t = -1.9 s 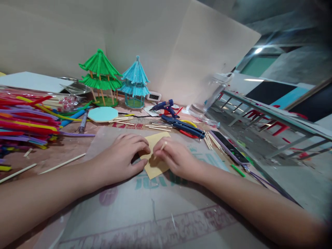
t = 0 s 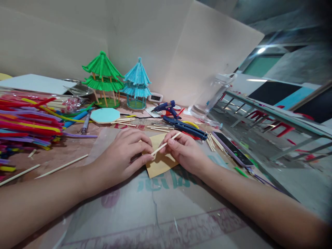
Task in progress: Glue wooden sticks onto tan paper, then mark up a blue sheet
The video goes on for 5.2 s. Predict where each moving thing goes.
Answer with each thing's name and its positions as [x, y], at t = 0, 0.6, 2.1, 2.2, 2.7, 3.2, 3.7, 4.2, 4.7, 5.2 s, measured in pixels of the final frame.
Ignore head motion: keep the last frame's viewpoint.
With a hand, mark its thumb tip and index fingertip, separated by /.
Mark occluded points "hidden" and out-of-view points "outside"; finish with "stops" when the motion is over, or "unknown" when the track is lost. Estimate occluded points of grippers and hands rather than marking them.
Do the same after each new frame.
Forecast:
tan paper square: [160, 156] [162, 155] [162, 164] stops
short wooden stick: [165, 143] [166, 151] [164, 144] [163, 145] [164, 146] [166, 142] [168, 139] [167, 136] [169, 140] [166, 143]
left hand: [153, 155]/[153, 158] [153, 162]/[156, 164] [151, 169]/[154, 147] [151, 169]/[154, 147] [151, 169]/[154, 146] [151, 169]/[154, 147] [151, 169]/[154, 147] [151, 168]/[154, 147] [153, 162]/[156, 150] [153, 155]/[155, 157]
right hand: [169, 141]/[166, 141] [158, 154]/[159, 160] [160, 144]/[159, 150] [159, 146]/[158, 151] [161, 143]/[159, 149] [164, 139]/[161, 145] [164, 139]/[161, 144] [164, 139]/[161, 144] [167, 137]/[166, 140] [167, 142]/[162, 145]

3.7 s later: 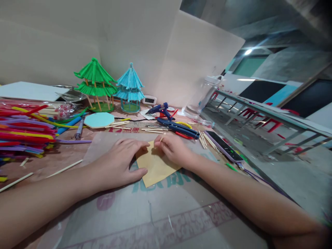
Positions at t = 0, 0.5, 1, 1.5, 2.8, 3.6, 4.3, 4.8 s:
short wooden stick: [161, 140] [161, 137] [161, 140] [158, 143] [155, 155] [158, 143] stops
left hand: [145, 169]/[148, 148] [146, 169]/[148, 148] [147, 162]/[150, 150] [146, 156]/[149, 157] [141, 162]/[146, 159] [144, 149]/[147, 152] [147, 157]/[155, 146] [148, 153]/[149, 151]
right hand: [158, 139]/[155, 145] [157, 140]/[155, 145] [158, 138]/[159, 140] [158, 142]/[155, 146] [151, 157]/[150, 163] [152, 145]/[156, 144] [161, 135]/[159, 143] [161, 136]/[161, 142]

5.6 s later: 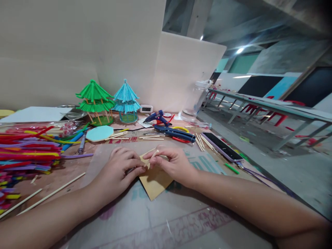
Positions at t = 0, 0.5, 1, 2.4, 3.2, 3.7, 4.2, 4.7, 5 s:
short wooden stick: [150, 152] [154, 156] [157, 153] [152, 153] [151, 152] [155, 148] [152, 151] stops
left hand: [145, 167]/[147, 170] [146, 174]/[147, 167] [143, 175]/[145, 168] [143, 177]/[145, 167] [143, 176]/[144, 168] [143, 174]/[145, 163] [142, 164]/[145, 166] [144, 167]/[145, 170] [142, 165]/[145, 170]
right hand: [149, 158]/[149, 167] [149, 154]/[146, 146] [150, 149]/[150, 158] [149, 163]/[149, 166] [150, 162]/[148, 166] [149, 150]/[151, 151] [151, 148]/[150, 153] [148, 151]/[151, 155] [148, 151]/[152, 155]

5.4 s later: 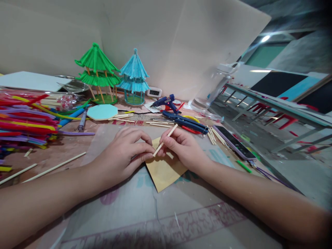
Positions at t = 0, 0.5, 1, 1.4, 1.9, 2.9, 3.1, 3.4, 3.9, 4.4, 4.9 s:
short wooden stick: [165, 140] [166, 140] [165, 141] [165, 141] [162, 150] [159, 149] [162, 144] [163, 144] [169, 133] [164, 139] [165, 139]
left hand: [152, 153]/[154, 156] [153, 156]/[154, 157] [151, 152]/[155, 157] [152, 154]/[155, 157] [149, 159]/[149, 154] [149, 159]/[148, 155] [149, 158]/[147, 155] [149, 158]/[148, 154] [146, 156]/[151, 150] [153, 154]/[153, 157] [151, 152]/[155, 157]
right hand: [161, 137]/[162, 142] [160, 137]/[162, 142] [160, 138]/[161, 142] [160, 138]/[161, 142] [157, 152]/[159, 159] [156, 149]/[155, 155] [158, 146]/[156, 152] [159, 145]/[158, 151] [167, 129]/[165, 136] [163, 136]/[160, 141] [163, 136]/[161, 141]

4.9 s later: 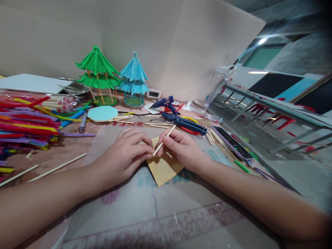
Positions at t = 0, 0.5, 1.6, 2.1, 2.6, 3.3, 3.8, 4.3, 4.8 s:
short wooden stick: [164, 140] [164, 140] [163, 142] [166, 140] [165, 141] [166, 140] [160, 150] [162, 147] [162, 136]
left hand: [150, 153]/[154, 158] [152, 153]/[154, 159] [151, 154]/[151, 158] [150, 153]/[146, 160] [154, 154]/[153, 157] [153, 154]/[153, 156] [151, 159]/[151, 156] stops
right hand: [162, 137]/[160, 142] [160, 137]/[160, 143] [158, 139]/[161, 143] [163, 137]/[163, 142] [161, 139]/[162, 143] [162, 136]/[164, 141] [156, 152]/[156, 158] [157, 147]/[157, 154] [160, 141]/[160, 146]

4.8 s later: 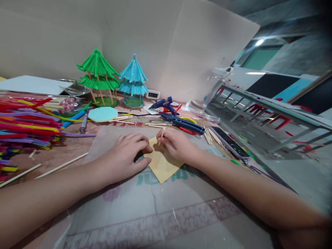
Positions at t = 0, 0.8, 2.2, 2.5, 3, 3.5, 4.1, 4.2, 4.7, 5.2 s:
short wooden stick: [161, 136] [163, 140] [158, 132] [170, 147] [167, 154] [162, 155] [166, 142] [168, 142] [168, 142] [162, 148]
left hand: [150, 158]/[150, 155] [153, 155]/[153, 157] [146, 145]/[144, 146] [113, 120]/[111, 123] [128, 117]/[128, 119] [149, 122]/[146, 124] [156, 152]/[152, 157] [156, 152]/[152, 158] [152, 160]/[154, 153] [152, 167]/[152, 153]
right hand: [159, 141]/[159, 145] [162, 136]/[160, 141] [166, 128]/[163, 133] [165, 130]/[161, 135] [156, 141]/[156, 145] [156, 146]/[155, 149] [160, 143]/[160, 149] [159, 146]/[158, 153] [159, 145]/[160, 149] [155, 150]/[158, 157]

